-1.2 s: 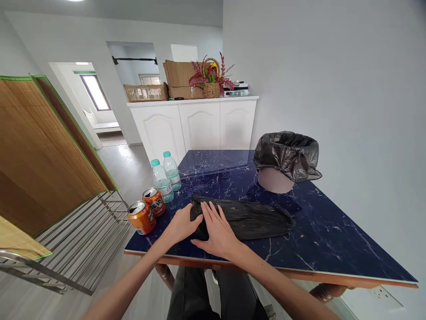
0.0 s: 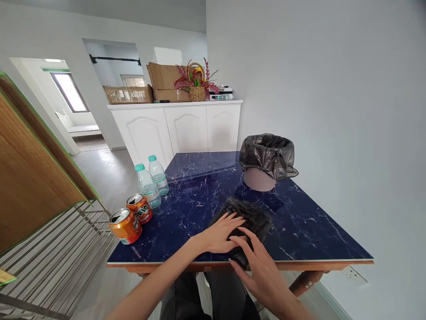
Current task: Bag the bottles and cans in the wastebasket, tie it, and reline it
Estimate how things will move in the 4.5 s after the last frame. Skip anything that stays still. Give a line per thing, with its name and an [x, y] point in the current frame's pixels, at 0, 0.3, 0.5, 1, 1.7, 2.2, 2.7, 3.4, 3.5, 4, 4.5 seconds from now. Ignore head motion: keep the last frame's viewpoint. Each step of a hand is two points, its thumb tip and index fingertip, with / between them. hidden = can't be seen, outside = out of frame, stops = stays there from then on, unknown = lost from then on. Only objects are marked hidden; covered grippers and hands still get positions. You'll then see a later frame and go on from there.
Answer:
spare black trash bag: [244, 227] [242, 225] [243, 228] [240, 233] [233, 232] [238, 228] [237, 229] [228, 229] [226, 230] [236, 234] [293, 217]
left hand: [243, 243]/[250, 223] [234, 260]/[237, 224] [232, 248]/[235, 230] [225, 229]/[218, 242] [232, 228]/[237, 214] [241, 229]/[245, 212] [242, 229]/[239, 212] [221, 230]/[225, 213] [216, 231]/[221, 214] [193, 232]/[197, 217] [194, 231]/[197, 217]
right hand: [235, 258]/[231, 238] [247, 249]/[240, 241] [257, 239]/[250, 238] [253, 228]/[252, 228] [235, 227]/[231, 212] [240, 230]/[233, 216] [239, 229]/[231, 214] [234, 229]/[229, 215] [236, 228]/[231, 215] [251, 224]/[251, 219] [303, 200]/[306, 195]

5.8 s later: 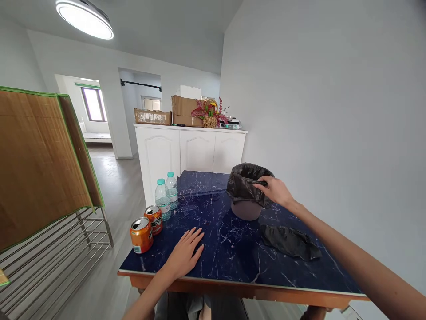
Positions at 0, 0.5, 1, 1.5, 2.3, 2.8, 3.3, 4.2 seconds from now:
spare black trash bag: [289, 242] [289, 242] [296, 237] [307, 241] stops
mauve plastic wastebasket: [248, 197] [234, 209] stops
black wastebasket liner bag: [250, 185] [236, 192] stops
clear bottle with teal cap: [172, 191] [172, 191] [172, 191] [172, 191] [172, 191] [176, 191] [235, 159] hidden
left hand: [203, 247]/[206, 234] [204, 247]/[207, 233] [204, 245]/[207, 232] [205, 245]/[208, 232] [194, 197]/[194, 192] [184, 176]/[184, 174] [239, 142]/[237, 132] [177, 178]/[171, 173]
right hand: [255, 184]/[257, 183] [267, 211]/[268, 199] [282, 248]/[284, 238] [279, 243]/[278, 231] [256, 235]/[255, 222] [260, 239]/[256, 231] [259, 240]/[255, 233] [258, 241]/[252, 237]

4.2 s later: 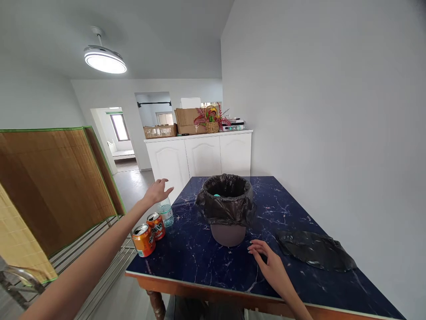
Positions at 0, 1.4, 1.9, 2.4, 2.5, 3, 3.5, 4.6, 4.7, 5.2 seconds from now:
orange soda can: [156, 226] [156, 226] [156, 226] [167, 183] [179, 174] [218, 193] stops
left hand: [174, 188]/[169, 184] [182, 190]/[185, 188] [168, 214]/[161, 204] [169, 182]/[159, 169] [176, 173]/[167, 161] [219, 180]/[213, 169] [156, 226]/[152, 216] [221, 164]/[212, 150] [214, 160]/[209, 149] [212, 185]/[208, 179]

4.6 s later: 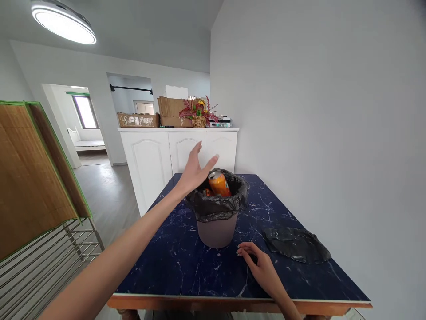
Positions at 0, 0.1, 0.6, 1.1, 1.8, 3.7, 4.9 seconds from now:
mauve plastic wastebasket: [217, 214] [217, 214] [217, 214] [214, 221] [209, 221] stops
black wastebasket liner bag: [217, 197] [217, 197] [219, 197] [217, 208] [212, 212] [212, 174] [126, 151]
left hand: [217, 159]/[205, 143] [209, 155]/[202, 142] [203, 183]/[197, 176] [198, 200]/[191, 181] [183, 189]/[184, 203] [172, 136]/[172, 137] [20, 82]/outside
right hand: [242, 248]/[238, 248] [242, 249]/[238, 248] [243, 250]/[238, 249] [242, 250]/[238, 250] [240, 188]/[242, 185] [254, 138]/[251, 139] [215, 95]/[228, 85]

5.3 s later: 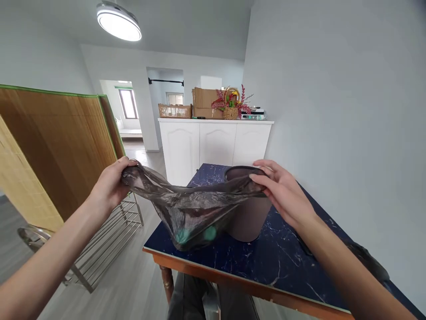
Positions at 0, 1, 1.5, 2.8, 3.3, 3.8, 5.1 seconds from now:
black wastebasket liner bag: [194, 212] [199, 252] [197, 250] [213, 255] [209, 252] [207, 253] [194, 269]
right hand: [250, 175]/[252, 165] [265, 208]/[257, 222] [188, 244]/[199, 203] [270, 248]/[264, 231] [241, 216]/[224, 222] [208, 215]/[212, 224] [186, 260]/[186, 235]

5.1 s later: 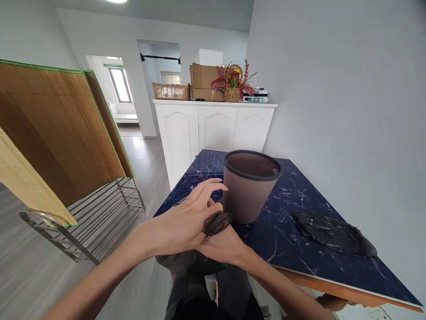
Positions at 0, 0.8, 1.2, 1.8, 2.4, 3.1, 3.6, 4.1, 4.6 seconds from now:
black wastebasket liner bag: [193, 251] [198, 246] [204, 249] [205, 243] [203, 241] [195, 241] [214, 266] [373, 213] [307, 176]
left hand: [203, 228]/[228, 227] [199, 225]/[201, 232] [207, 218]/[207, 224] [207, 201]/[212, 209] [208, 183]/[213, 192] [208, 181]/[209, 195] [191, 190]/[197, 189] [194, 194]/[194, 199] [204, 198]/[201, 202]
right hand: [184, 242]/[185, 218] [201, 205]/[197, 215] [213, 216]/[219, 226] [228, 200]/[221, 203] [227, 213]/[219, 203] [213, 222]/[212, 211] [255, 238]/[266, 248] [419, 205]/outside [329, 169]/[338, 177]

